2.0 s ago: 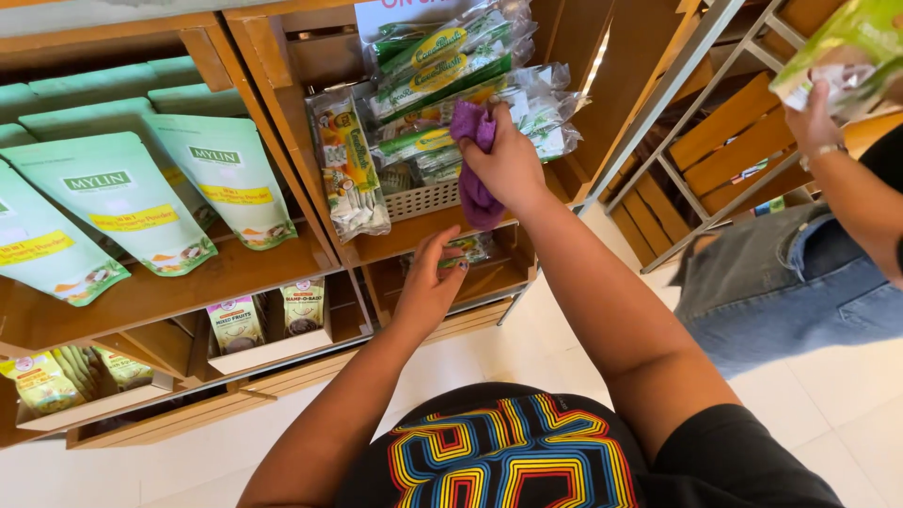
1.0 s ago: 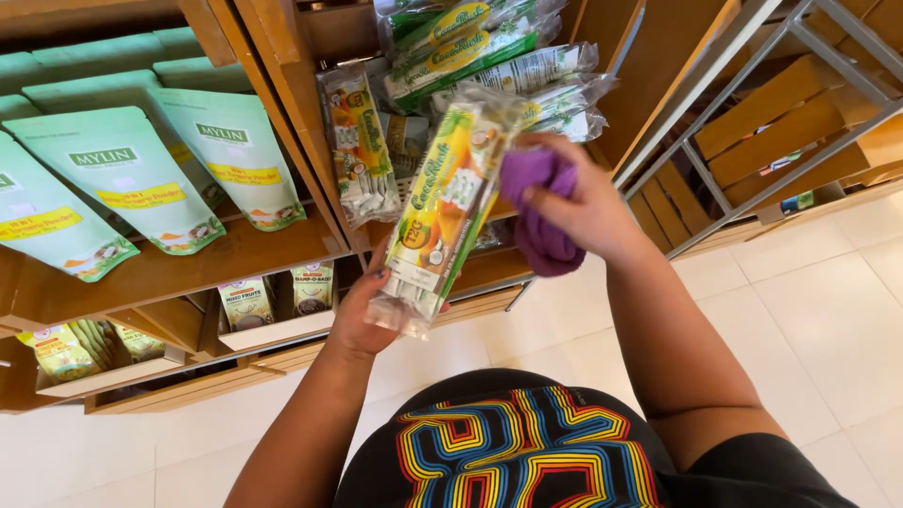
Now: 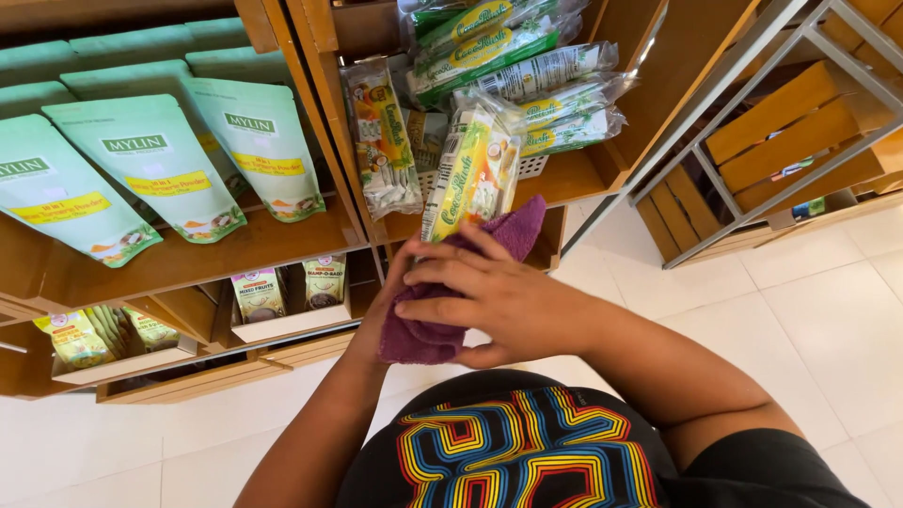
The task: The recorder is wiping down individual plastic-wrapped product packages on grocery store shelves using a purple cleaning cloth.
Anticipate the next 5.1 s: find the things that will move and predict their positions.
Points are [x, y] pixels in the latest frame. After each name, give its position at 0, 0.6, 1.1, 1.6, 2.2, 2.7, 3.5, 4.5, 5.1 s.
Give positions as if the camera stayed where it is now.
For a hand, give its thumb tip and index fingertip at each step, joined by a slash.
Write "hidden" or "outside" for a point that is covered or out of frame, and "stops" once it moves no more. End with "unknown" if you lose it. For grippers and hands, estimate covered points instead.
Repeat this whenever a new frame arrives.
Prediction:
purple cleaning cloth: [454, 285] [433, 245] [443, 232] [513, 301] [507, 267] [534, 251] [509, 278] [493, 258] [545, 230]
plastic-wrapped CocoRush pack: [463, 205] [480, 222] [490, 224] [490, 219] [464, 207] [491, 221] [478, 217] [452, 213] [505, 181]
left hand: [412, 274]/[427, 233] [427, 298]/[436, 243] [434, 307]/[444, 253] [439, 295]/[448, 239] [461, 296]/[433, 225] [469, 292]/[474, 252] [455, 282]/[477, 257] [437, 278]/[454, 253] [510, 269]/[467, 201]
right hand: [456, 356]/[404, 311] [464, 268]/[442, 243] [479, 260]/[463, 229] [544, 220]/[502, 215] [507, 281]/[509, 227] [524, 280]/[532, 241] [510, 300]/[504, 258] [500, 278]/[490, 237] [524, 262]/[528, 194]

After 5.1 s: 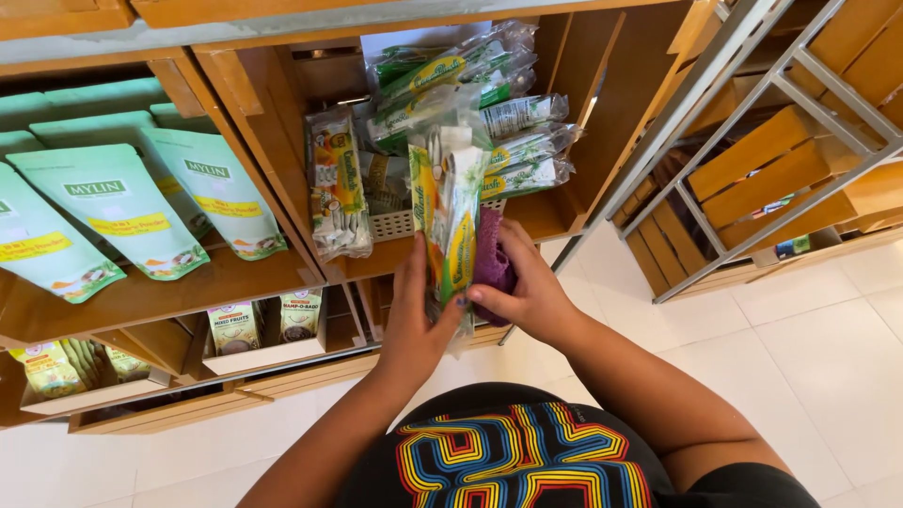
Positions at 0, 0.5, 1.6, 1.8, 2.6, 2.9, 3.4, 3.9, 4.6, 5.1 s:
purple cleaning cloth: [491, 264] [510, 281] [463, 275] [443, 271] [493, 236] [518, 203] [501, 218] [524, 209] [444, 275] [526, 175]
plastic-wrapped CocoRush pack: [451, 214] [480, 213] [474, 232] [484, 235] [493, 244] [492, 250] [491, 248] [498, 266] [476, 242] [486, 274]
left hand: [459, 302]/[415, 234] [469, 305]/[435, 236] [447, 308]/[432, 260] [464, 315]/[451, 268] [466, 322]/[449, 271] [467, 326]/[451, 273] [465, 326]/[447, 274] [471, 336]/[460, 282] [453, 317]/[442, 271] [455, 334]/[447, 283]
right hand: [468, 296]/[475, 227] [497, 252]/[492, 215] [475, 302]/[476, 236] [474, 306]/[444, 270] [507, 254]/[502, 218] [518, 240]/[509, 201] [505, 249]/[500, 210] [524, 233]/[528, 185] [475, 301]/[452, 264] [529, 199]/[522, 163]

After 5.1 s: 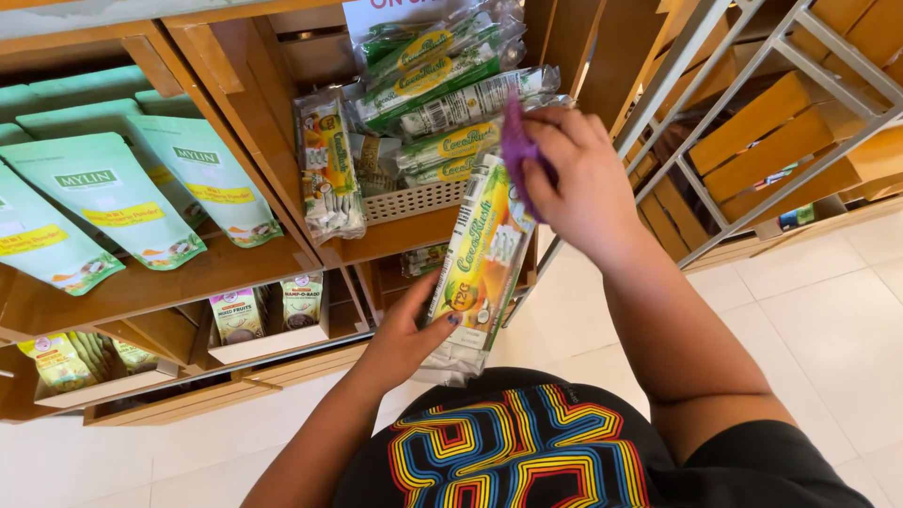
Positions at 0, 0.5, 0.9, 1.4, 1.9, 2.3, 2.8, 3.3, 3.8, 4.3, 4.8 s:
purple cleaning cloth: [522, 152] [487, 249] [516, 257] [439, 282] [388, 322] [416, 202] [494, 318] [527, 362] [518, 386] [512, 360] [479, 293]
plastic-wrapped CocoRush pack: [485, 257] [412, 219] [452, 208] [395, 223] [383, 233] [407, 264] [435, 280] [467, 305] [485, 317] [496, 304] [478, 247]
left hand: [457, 319]/[447, 268] [399, 284]/[394, 246] [435, 294]/[432, 251] [361, 255]/[430, 233] [357, 269]/[409, 263] [381, 288]/[421, 282] [429, 317]/[409, 266] [450, 349]/[434, 307] [471, 355]/[463, 314] [479, 339]/[477, 300] [441, 269]/[450, 242]
right hand: [526, 178]/[517, 141] [493, 269]/[473, 243] [519, 236]/[510, 205] [460, 301]/[442, 282] [435, 329]/[393, 319] [443, 244]/[412, 221] [477, 296]/[465, 276] [506, 333]/[522, 272] [494, 365]/[480, 327] [495, 333]/[495, 322] [476, 269]/[479, 258]

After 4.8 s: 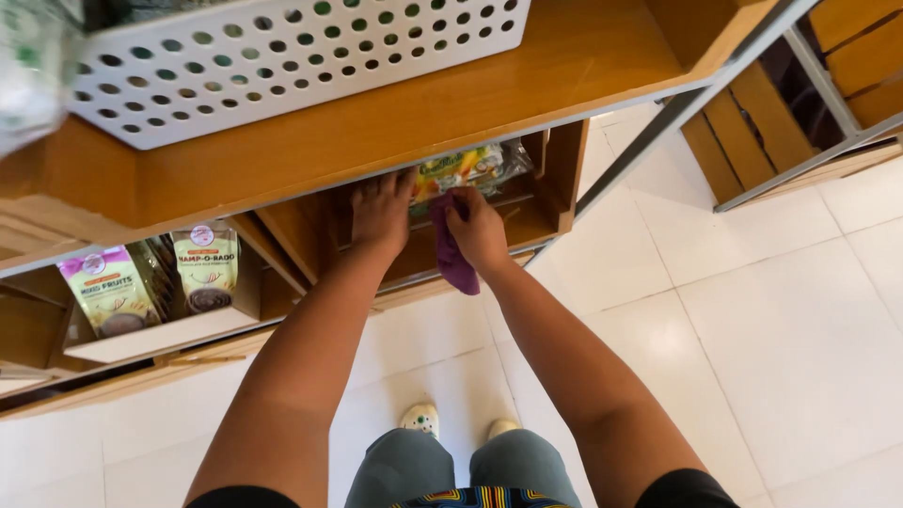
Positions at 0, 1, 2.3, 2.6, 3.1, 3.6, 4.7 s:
purple cleaning cloth: [453, 247] [457, 328] outside outside hidden hidden hidden
plastic-wrapped CocoRush pack: [451, 172] [405, 216] stops
plastic-wrapped CocoRush pack: [31, 63] [31, 63] [112, 71] [184, 122] [261, 134] [159, 178] [58, 260]
left hand: [399, 206]/[411, 163] [437, 267]/[437, 194] outside outside/[19, 249] outside/[46, 324] outside outside
right hand: [449, 209]/[455, 191] [442, 258]/[440, 236] [189, 483]/[77, 348] outside/[38, 472] unknown

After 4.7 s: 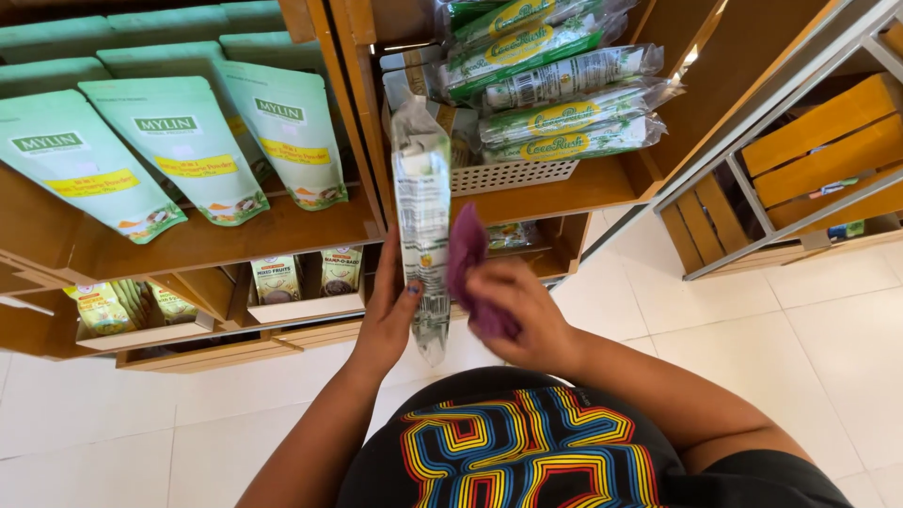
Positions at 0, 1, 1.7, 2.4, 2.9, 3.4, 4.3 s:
purple cleaning cloth: [476, 275] [500, 187] [495, 212] [519, 263] [518, 277] [489, 237] [471, 231]
plastic-wrapped CocoRush pack: [423, 226] [456, 255] [439, 247] [449, 265] [467, 246] [459, 245] [435, 240]
left hand: [418, 286]/[395, 232] [443, 302]/[429, 245] [395, 278]/[445, 274] [399, 276]/[461, 281] [437, 292]/[430, 247] [425, 289]/[422, 252] [399, 287]/[437, 283]
right hand: [475, 322]/[475, 270] [505, 229]/[482, 177] [492, 251]/[467, 205] [514, 239]/[507, 193] [505, 239]/[500, 214] [496, 264]/[487, 233] [471, 256]/[470, 225]

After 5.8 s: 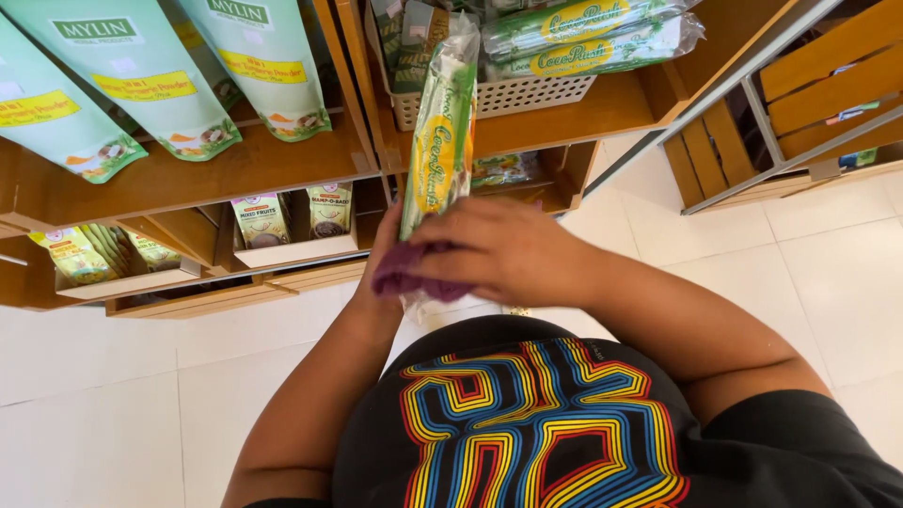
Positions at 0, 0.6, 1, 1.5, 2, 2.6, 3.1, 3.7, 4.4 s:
purple cleaning cloth: [420, 271] [435, 257] [439, 262] [483, 140] [454, 266] [464, 241] [536, 123] [517, 192] [532, 281]
plastic-wrapped CocoRush pack: [439, 162] [425, 175] [428, 173] [442, 200] [417, 178] [428, 186] [458, 217] [448, 204] [498, 223]
left hand: [400, 201]/[447, 198] [414, 207]/[443, 199] [393, 203]/[451, 202] [392, 220]/[457, 217] [369, 211]/[433, 207] [382, 220]/[437, 208] [416, 246]/[445, 210] [420, 237]/[432, 204] [468, 252]/[465, 202]
right hand: [454, 272]/[418, 249] [451, 280]/[428, 249] [462, 277]/[436, 251] [491, 172]/[480, 132] [478, 288]/[444, 253] [487, 251]/[469, 215] [540, 158]/[528, 111] [514, 219]/[505, 183] [517, 267]/[498, 229]

